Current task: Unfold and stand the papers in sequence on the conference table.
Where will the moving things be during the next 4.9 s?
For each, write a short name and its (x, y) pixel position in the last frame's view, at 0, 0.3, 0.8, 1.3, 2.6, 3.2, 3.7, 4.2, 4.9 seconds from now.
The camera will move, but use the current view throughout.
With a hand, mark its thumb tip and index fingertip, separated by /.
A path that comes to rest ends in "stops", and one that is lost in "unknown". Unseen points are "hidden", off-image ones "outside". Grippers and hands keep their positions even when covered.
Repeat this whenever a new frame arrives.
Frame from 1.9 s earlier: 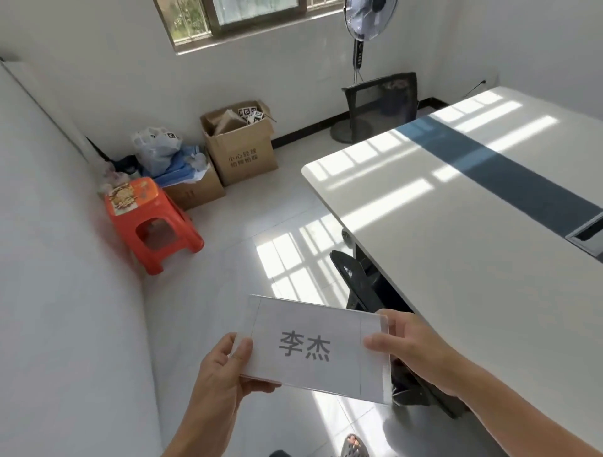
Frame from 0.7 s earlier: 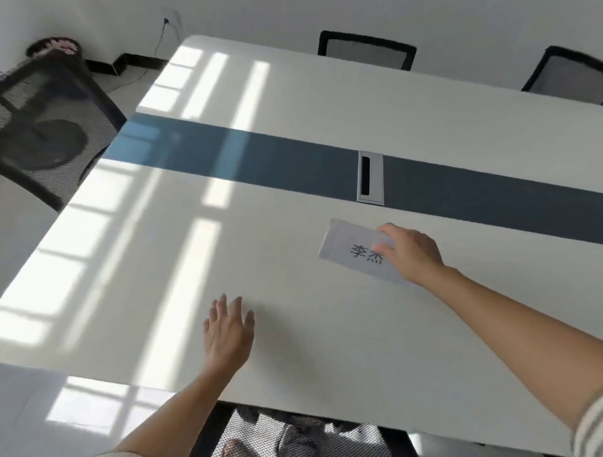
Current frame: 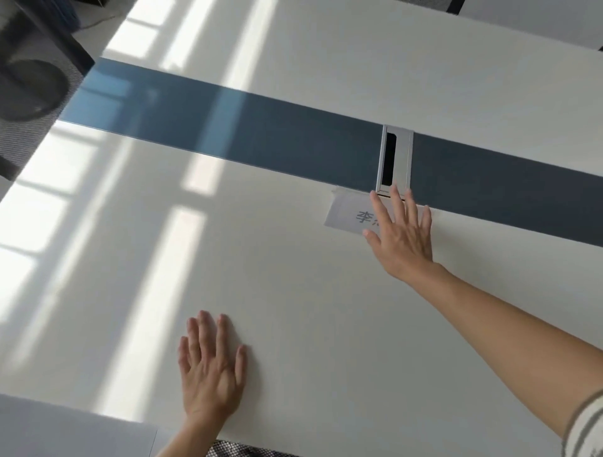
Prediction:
white name card 李杰: (373, 216) (381, 203) stops
left hand: (241, 343)/(219, 321) (243, 342)/(220, 321) (242, 344)/(221, 320) (224, 378)/(225, 361) outside outside outside outside outside
right hand: (369, 228)/(377, 192) (370, 215)/(379, 178) (371, 226)/(378, 182) (403, 315)/(395, 310) unknown

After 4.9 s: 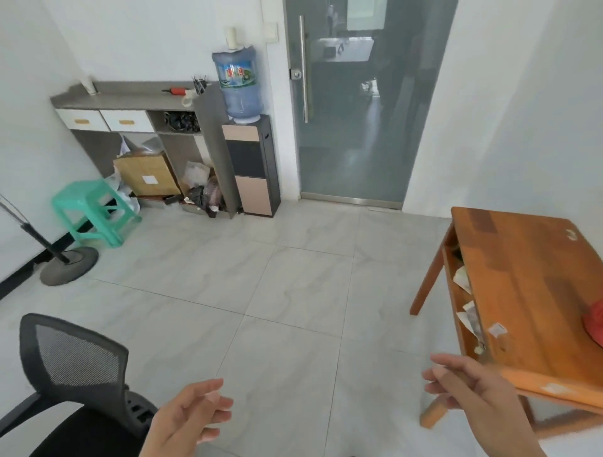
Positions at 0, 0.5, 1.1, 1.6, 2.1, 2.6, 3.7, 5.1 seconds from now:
left hand: (213, 400)/(227, 389) (158, 281)/(167, 275) (80, 216)/(86, 212) outside outside outside outside outside
right hand: (436, 372)/(428, 362) (285, 218)/(279, 213) (178, 172)/(173, 170) (58, 170)/(50, 169) outside outside outside outside

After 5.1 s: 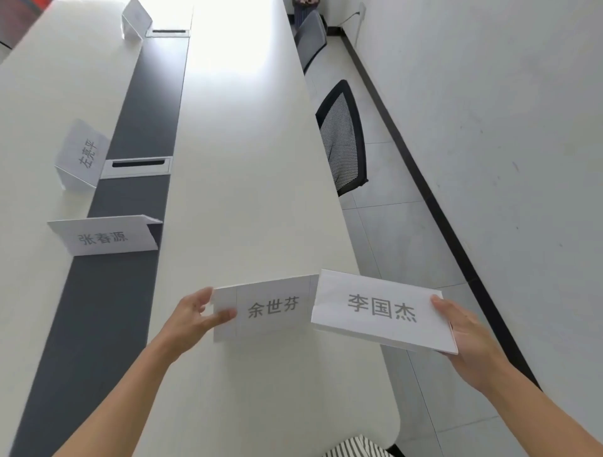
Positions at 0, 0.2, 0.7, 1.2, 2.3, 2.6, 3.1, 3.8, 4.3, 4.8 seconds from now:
white name card 李国杰: (382, 310) (387, 303) (478, 295) (548, 280) (422, 83) (375, 67) (310, 58) (268, 72) stops
white name card 余世芬: (268, 307) (261, 297) (317, 301) (385, 295) (326, 137) (309, 152) (244, 150) (227, 173) (200, 178) (178, 175)
left hand: (238, 311)/(236, 295) (230, 292)/(229, 285) (310, 319)/(313, 313) (418, 302)/(414, 295) (358, 94)/(357, 96) (343, 101)/(340, 106) (258, 109)/(254, 117) (236, 140)/(225, 142) (215, 153)/(191, 142) (195, 147)/(168, 131)
right hand: (431, 299)/(413, 303) (437, 292)/(415, 299) (541, 293)/(509, 296) outside/(589, 276) (445, 59)/(437, 66) (390, 42)/(388, 48) (318, 28)/(315, 38) (263, 43)/(266, 48) (259, 32)/(262, 64) (262, 33)/(265, 64)

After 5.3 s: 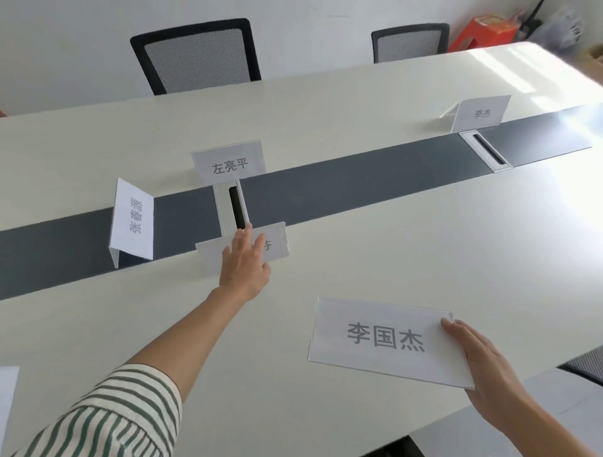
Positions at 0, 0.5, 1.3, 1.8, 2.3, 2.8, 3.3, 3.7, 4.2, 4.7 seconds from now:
white name card 李国杰: (388, 341) outside outside outside outside outside (585, 166) (572, 159) outside outside
left hand: (262, 261)/(260, 234) (536, 377)/(542, 393) outside outside outside outside (551, 176)/(540, 166) (542, 168)/(531, 159) (583, 160)/(570, 155) outside
right hand: (442, 322)/(423, 330) outside outside outside outside outside outside outside outside outside

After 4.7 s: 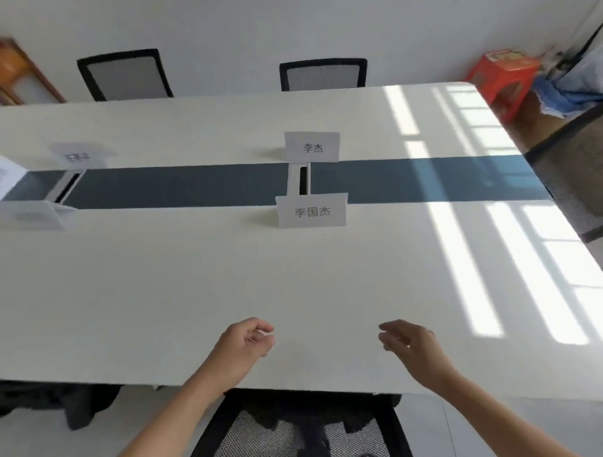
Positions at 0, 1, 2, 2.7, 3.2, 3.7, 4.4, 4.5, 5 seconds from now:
right hand: (381, 338)/(379, 333) outside outside outside outside outside outside outside outside

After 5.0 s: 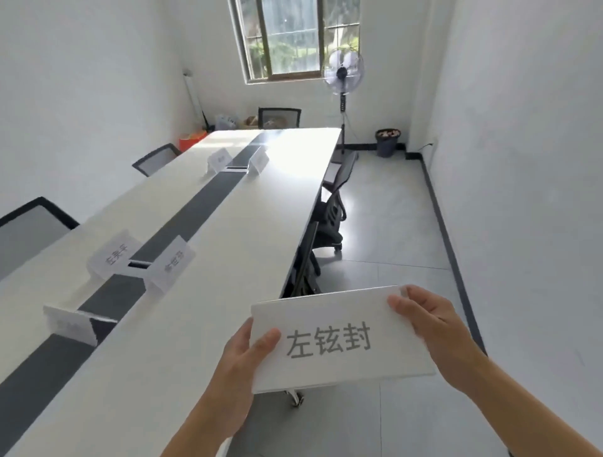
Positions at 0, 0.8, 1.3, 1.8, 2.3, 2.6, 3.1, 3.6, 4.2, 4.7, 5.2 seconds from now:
white name card 左铉封: (337, 339) (397, 194) (400, 152) (394, 115) (391, 101) (376, 99) (360, 82) (336, 79) (301, 77) (277, 88) (265, 86)
left hand: (284, 338)/(287, 321) (382, 172)/(382, 174) (391, 134)/(390, 136) (386, 101)/(386, 102) (387, 88)/(386, 89) (373, 87)/(371, 88) (356, 73)/(355, 72) (336, 68)/(332, 71) (301, 70)/(300, 67) (278, 81)/(275, 82) (267, 81)/(266, 83)
right hand: (391, 296)/(389, 315) (495, 219)/(486, 222) (470, 151)/(465, 152) (448, 111)/(444, 113) (434, 84)/(433, 92) (414, 89)/(412, 90) (391, 71)/(389, 75) (358, 73)/(357, 74) (314, 73)/(313, 74) (279, 82)/(279, 84) (255, 88)/(256, 88)

